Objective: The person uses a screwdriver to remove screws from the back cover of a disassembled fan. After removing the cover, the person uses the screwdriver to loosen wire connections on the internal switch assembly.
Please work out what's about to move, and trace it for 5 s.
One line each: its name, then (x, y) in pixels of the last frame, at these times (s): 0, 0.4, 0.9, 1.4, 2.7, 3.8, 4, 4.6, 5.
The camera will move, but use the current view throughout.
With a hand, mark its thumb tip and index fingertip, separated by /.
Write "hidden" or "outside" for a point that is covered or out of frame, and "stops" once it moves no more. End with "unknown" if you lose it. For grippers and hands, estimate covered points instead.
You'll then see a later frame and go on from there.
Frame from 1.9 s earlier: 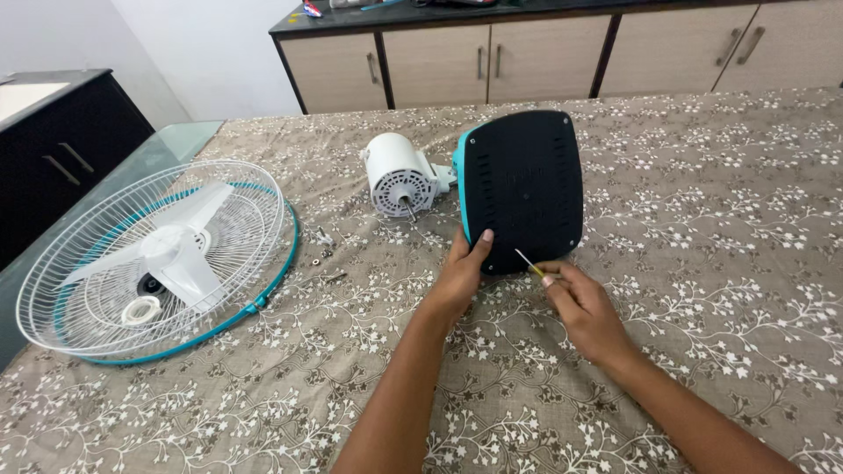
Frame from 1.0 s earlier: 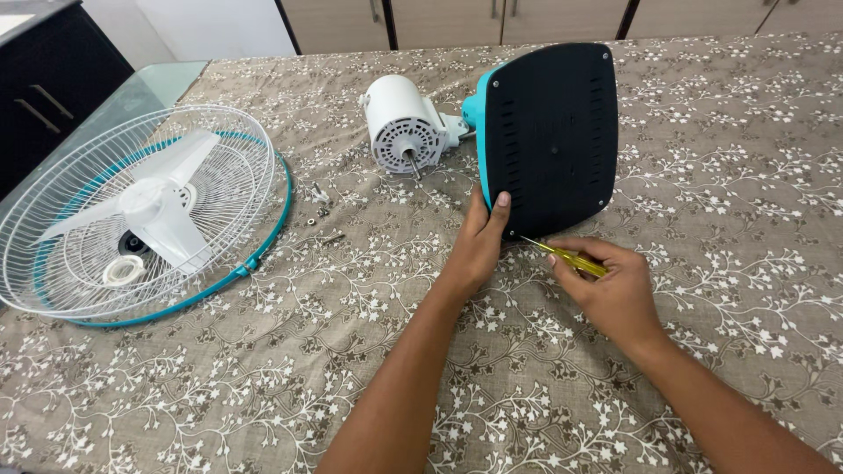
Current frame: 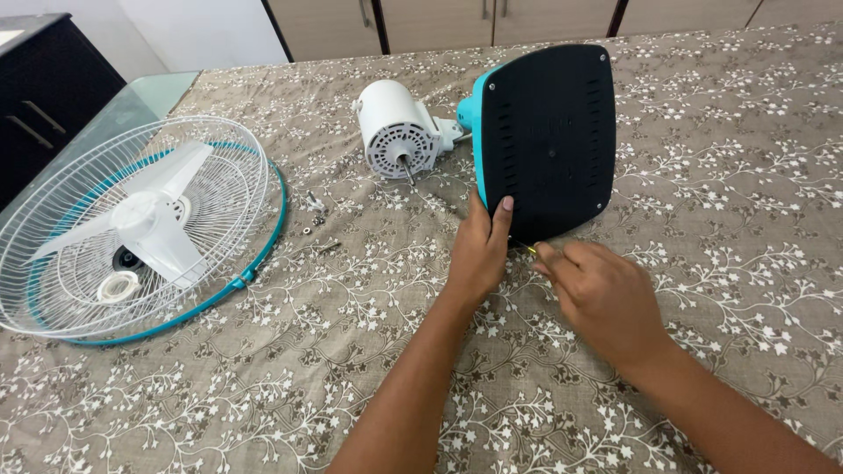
yellow screwdriver: (532, 250) (545, 260) (548, 264) (548, 261) (536, 253) (535, 255) (546, 261) (534, 283) (556, 275)
right hand: (541, 271)/(541, 252) (535, 269)/(553, 249) (541, 277)/(530, 257) (537, 275)/(531, 255) (540, 271)/(548, 251) (550, 272)/(545, 258) (534, 283)/(555, 262) (543, 293)/(540, 269) (548, 289)/(544, 276)

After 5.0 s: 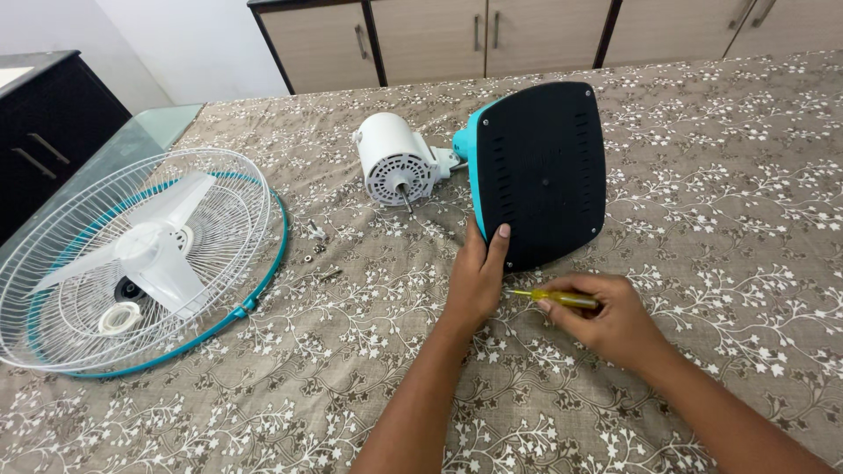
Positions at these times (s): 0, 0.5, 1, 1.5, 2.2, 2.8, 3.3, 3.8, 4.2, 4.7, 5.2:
yellow screwdriver: (553, 296) (566, 282) (562, 283) (539, 277) (560, 281) (538, 278) (541, 281) (546, 284) stops
left hand: (503, 225)/(489, 208) (503, 225)/(491, 211) (503, 226)/(490, 211) (501, 226)/(488, 211) (502, 225)/(492, 212) (502, 226)/(491, 212) (501, 227)/(491, 211) (500, 226)/(504, 218) stops
right hand: (545, 310)/(541, 298) (571, 289)/(563, 275) (564, 293)/(559, 276) (549, 291)/(550, 273) (554, 301)/(543, 282) (548, 297)/(540, 268) (583, 297)/(548, 262) (520, 282)/(530, 264) (522, 274)/(530, 264) stops

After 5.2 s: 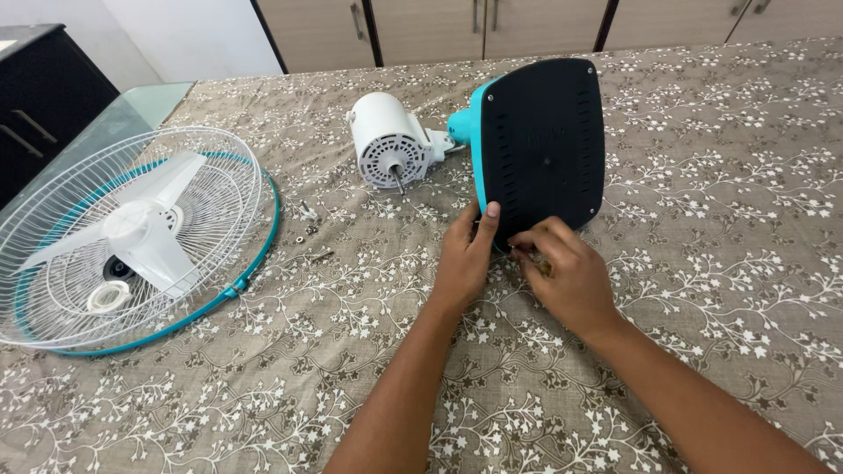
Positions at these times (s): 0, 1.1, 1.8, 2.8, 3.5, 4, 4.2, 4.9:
teal and black fan base with white motor: (537, 155) (538, 158) (533, 157) (535, 157) (525, 151) (504, 144) stops
yellow screwdriver: (540, 265) (576, 244) (566, 252) (564, 247) (633, 203) (603, 229) stops
small silver screw: (512, 246) (533, 227) hidden hidden hidden hidden hidden hidden
left hand: (493, 205)/(494, 200) (525, 232)/(518, 219) (434, 219)/(429, 222) (311, 236)/(308, 220) (512, 212)/(468, 181) (484, 200)/(447, 179) (489, 196)/(460, 178) (487, 193)/(460, 176)
right hand: (517, 257)/(517, 243) (542, 231)/(537, 232) (532, 236)/(519, 246) (531, 236)/(521, 253) (613, 224)/(615, 190) (587, 231)/(583, 219) (589, 226)/(592, 214) (591, 229)/(591, 218)

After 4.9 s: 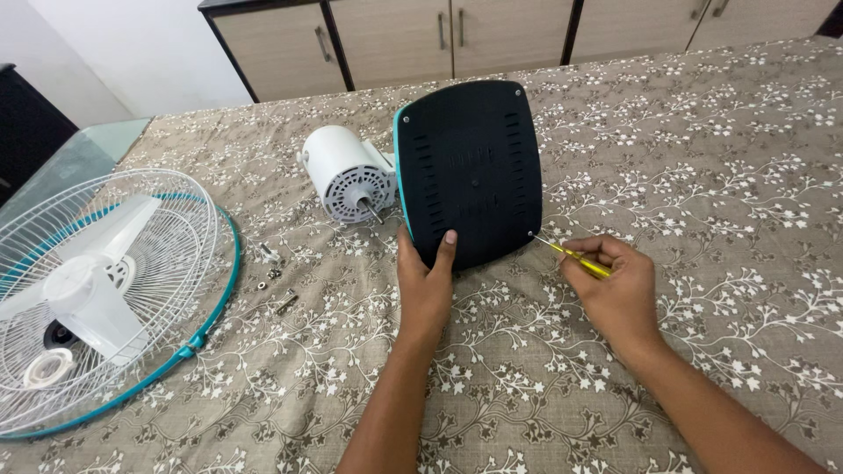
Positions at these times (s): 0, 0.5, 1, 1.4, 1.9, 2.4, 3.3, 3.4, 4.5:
yellow screwdriver: (574, 257) (572, 262) (561, 255) (574, 265) (554, 253) (560, 253) (569, 261) (574, 262) (562, 257)
small silver screw: (531, 233) (531, 233) (533, 244) (534, 255) (541, 255) (541, 262) (540, 252) stops
left hand: (451, 233)/(424, 215) (465, 236)/(452, 231) (463, 237)/(451, 235) (466, 245)/(451, 240) (466, 245)/(453, 230) stops
right hand: (566, 262)/(565, 250) (560, 260)/(558, 244) (583, 265)/(560, 254) (563, 263)/(573, 262) (559, 264)/(578, 269) (580, 267)/(569, 253) (564, 262)/(585, 278) (568, 261)/(579, 265) (566, 264)/(568, 264)

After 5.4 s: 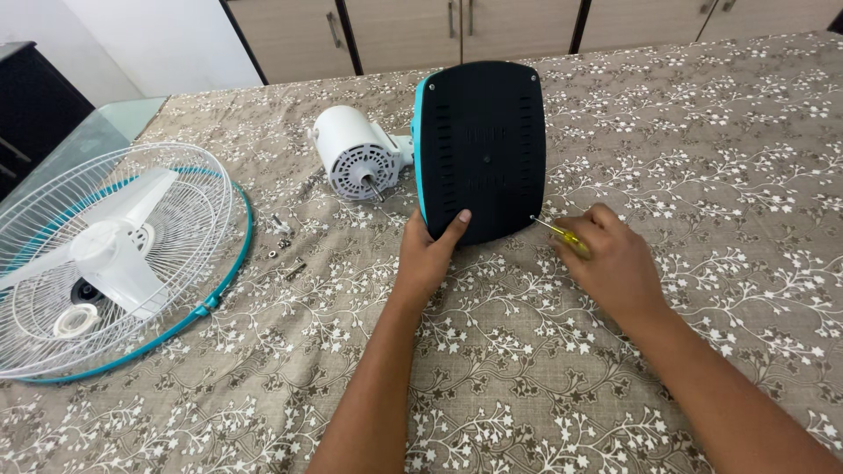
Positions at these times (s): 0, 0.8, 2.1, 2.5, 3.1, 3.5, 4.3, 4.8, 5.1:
yellow screwdriver: (564, 236) (556, 244) (591, 227) (587, 226) (589, 215) (584, 214) (581, 217) (581, 220) (578, 227)
right hand: (558, 245)/(559, 232) (556, 256)/(562, 234) (592, 232)/(587, 222) (598, 226)/(604, 209) (613, 221)/(612, 195) (611, 222)/(615, 199) (611, 226)/(613, 208) (612, 230)/(616, 206) (614, 248)/(594, 220)

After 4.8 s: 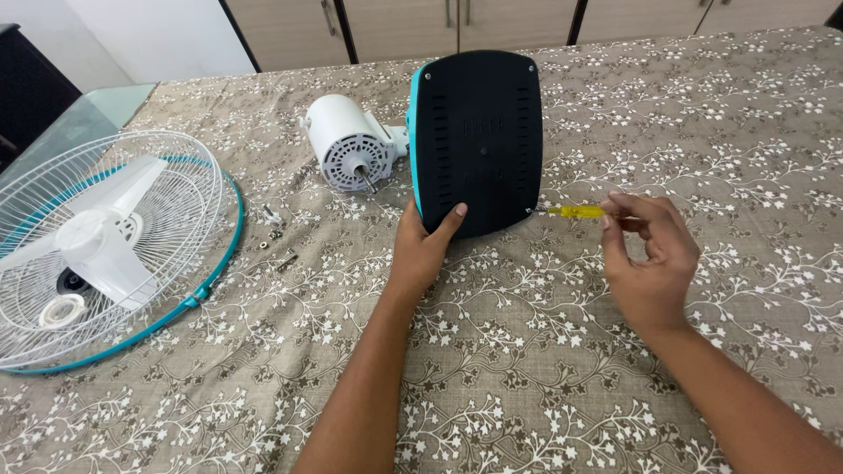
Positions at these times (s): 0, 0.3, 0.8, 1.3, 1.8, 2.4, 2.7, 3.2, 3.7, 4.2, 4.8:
yellow screwdriver: (574, 211) (571, 218) (555, 230) (565, 231) (565, 229) (561, 230) (557, 228) (548, 225) (543, 200) (544, 204) (546, 212)
left hand: (464, 205)/(447, 193) (463, 206)/(448, 195) (468, 208)/(387, 164) (461, 210)/(402, 173) (462, 210)/(405, 173) (462, 210)/(406, 174) (462, 210)/(405, 173) (463, 211)/(406, 173) (461, 211)/(403, 171) (461, 212)/(404, 174) (460, 211)/(392, 167)
right hand: (605, 221)/(610, 196) (607, 239)/(587, 211) (577, 259)/(560, 225) (557, 236)/(556, 222) (560, 238)/(555, 225) (554, 235)/(551, 221) (553, 236)/(551, 218) (558, 239)/(549, 214) (519, 212)/(534, 218) (521, 217)/(534, 202) (519, 212)/(518, 208)

